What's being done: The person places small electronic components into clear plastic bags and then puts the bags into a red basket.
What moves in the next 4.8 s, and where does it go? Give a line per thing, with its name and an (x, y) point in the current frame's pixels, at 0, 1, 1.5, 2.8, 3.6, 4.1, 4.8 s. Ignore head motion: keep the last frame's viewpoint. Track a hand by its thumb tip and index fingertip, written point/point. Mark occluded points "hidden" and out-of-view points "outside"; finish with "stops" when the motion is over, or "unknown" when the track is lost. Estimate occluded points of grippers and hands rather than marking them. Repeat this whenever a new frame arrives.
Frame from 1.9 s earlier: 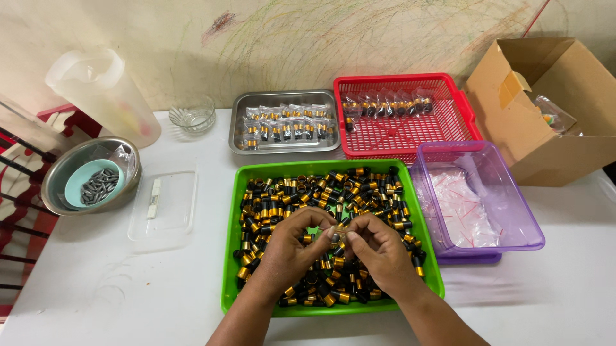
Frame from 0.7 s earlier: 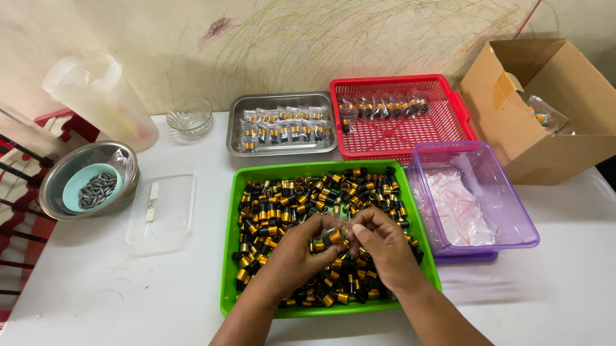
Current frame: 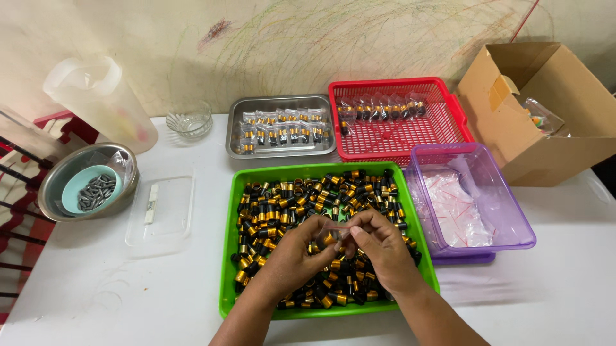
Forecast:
small clear bag with black and gold component: (333, 235) (338, 235) (342, 231) (371, 110) (358, 129) stops
right hand: (352, 230)/(348, 233) (346, 231)/(338, 225) (352, 226)/(343, 223) (375, 103)/(373, 104) (359, 122)/(364, 114) (356, 130)/(353, 127) (358, 137)/(354, 120)

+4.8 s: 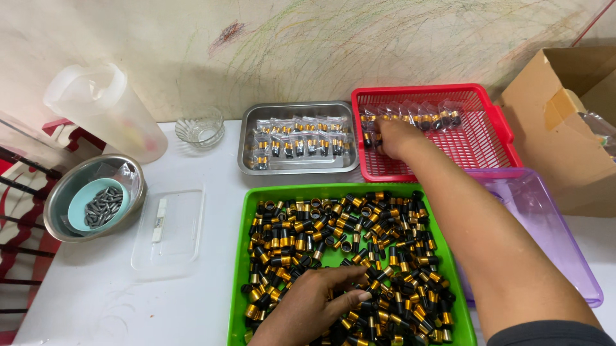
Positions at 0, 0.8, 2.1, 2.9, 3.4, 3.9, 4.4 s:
left hand: (367, 296)/(368, 269) (368, 299)/(367, 270) (363, 286)/(361, 256) (360, 280)/(358, 254) (360, 281)/(358, 254) (361, 279)/(358, 252) (358, 273)/(352, 249)
right hand: (382, 151)/(378, 131) (379, 147)/(372, 135) outside outside outside outside outside

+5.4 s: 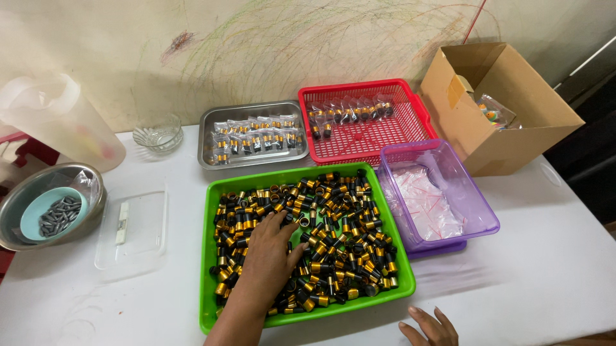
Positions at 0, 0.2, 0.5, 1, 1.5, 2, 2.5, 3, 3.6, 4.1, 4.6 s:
small empty clear zip bag: hidden hidden hidden hidden hidden hidden hidden hidden hidden (433, 172) (358, 196)
left hand: (305, 246)/(297, 223) (307, 247)/(298, 226) (308, 248)/(295, 221) (306, 252)/(297, 228) (311, 254)/(305, 228) (240, 209)/(244, 196) (243, 229)/(240, 214) (249, 232)/(243, 217) (250, 233)/(243, 216) (247, 230)/(241, 213) (264, 234)/(262, 216)
right hand: outside/(401, 324) (375, 326)/(380, 319) (327, 280)/(327, 264) (311, 267)/(314, 250) (311, 268)/(315, 253) (312, 267)/(316, 254) (313, 267)/(316, 254) (432, 188)/(429, 181) (424, 197)/(414, 187) (447, 177)/(436, 159) (372, 206)/(372, 185)

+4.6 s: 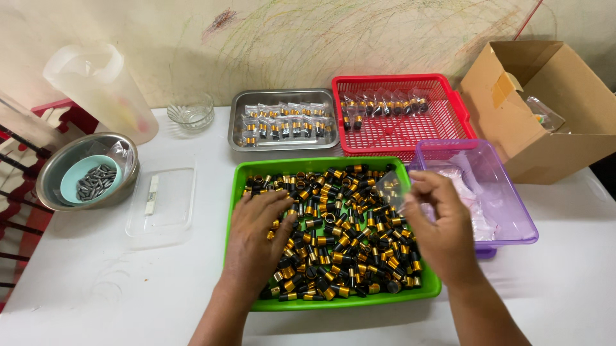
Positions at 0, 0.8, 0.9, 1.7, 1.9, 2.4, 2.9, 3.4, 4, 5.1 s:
small empty clear zip bag: (393, 189) (331, 239) (332, 238) (338, 256) (330, 250) (330, 248) (335, 248) (332, 248) (332, 248) (334, 242)
left hand: (293, 218)/(292, 200) (326, 234)/(324, 236) (326, 234)/(324, 236) (349, 272)/(351, 239) (341, 256)/(338, 230) (332, 252)/(341, 220) (342, 261)/(340, 230) (326, 256)/(340, 232) (342, 261)/(339, 228) (332, 252)/(336, 225)
right hand: (407, 201)/(410, 179) (337, 242)/(335, 241) (341, 242)/(337, 240) (335, 252)/(360, 265) (329, 266)/(352, 228) (334, 245)/(330, 242) (330, 249)/(351, 262) (332, 253)/(335, 233) (337, 244)/(347, 258) (332, 246)/(339, 243)

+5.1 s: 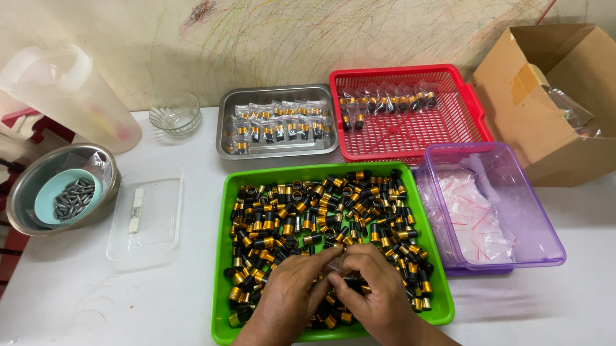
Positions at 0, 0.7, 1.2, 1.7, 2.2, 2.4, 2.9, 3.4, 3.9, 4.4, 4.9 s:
small empty clear zip bag: (335, 268) (336, 274) (336, 274) (325, 268) (306, 263) (302, 261) (287, 249) (295, 251) (298, 251) stops
left hand: (333, 277)/(337, 248) (338, 281)/(338, 247) (340, 279)/(337, 249) (341, 271)/(332, 252) (331, 264)/(318, 244) (327, 260)/(315, 243) (309, 247)/(299, 236) (316, 251)/(307, 240) (317, 252)/(309, 241) stops
right hand: (333, 276)/(340, 271) (337, 280)/(329, 284) (329, 283)/(317, 277) (384, 254)/(367, 244) (357, 250)/(350, 237) (354, 252)/(348, 244) (344, 264)/(337, 252) (337, 267)/(333, 252) (368, 247)/(354, 235) (361, 248)/(362, 237) (372, 246)/(356, 238)

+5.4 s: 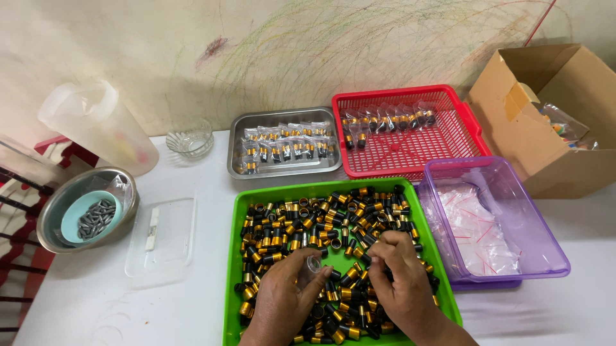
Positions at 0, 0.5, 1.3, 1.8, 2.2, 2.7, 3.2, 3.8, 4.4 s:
small empty clear zip bag: (310, 269) (310, 270) (312, 271) (314, 272) (316, 272) (315, 271) (307, 267) (321, 275) (322, 275)
black and gold component: hidden hidden (367, 244) (376, 258) (377, 263) hidden hidden hidden hidden
left hand: (330, 269)/(322, 258) (329, 270)/(322, 258) (331, 272)/(322, 259) (333, 274)/(325, 260) (335, 276)/(327, 257) (332, 274)/(323, 258) (325, 268)/(316, 257) (337, 279)/(326, 259) (340, 278)/(327, 260)
right hand: (375, 260)/(370, 253) (364, 265)/(372, 254) (377, 262)/(363, 249) (369, 262)/(374, 260) (374, 268)/(371, 258) (371, 268)/(363, 264) (384, 254)/(372, 239) (360, 277)/(351, 267) (364, 269)/(351, 248)

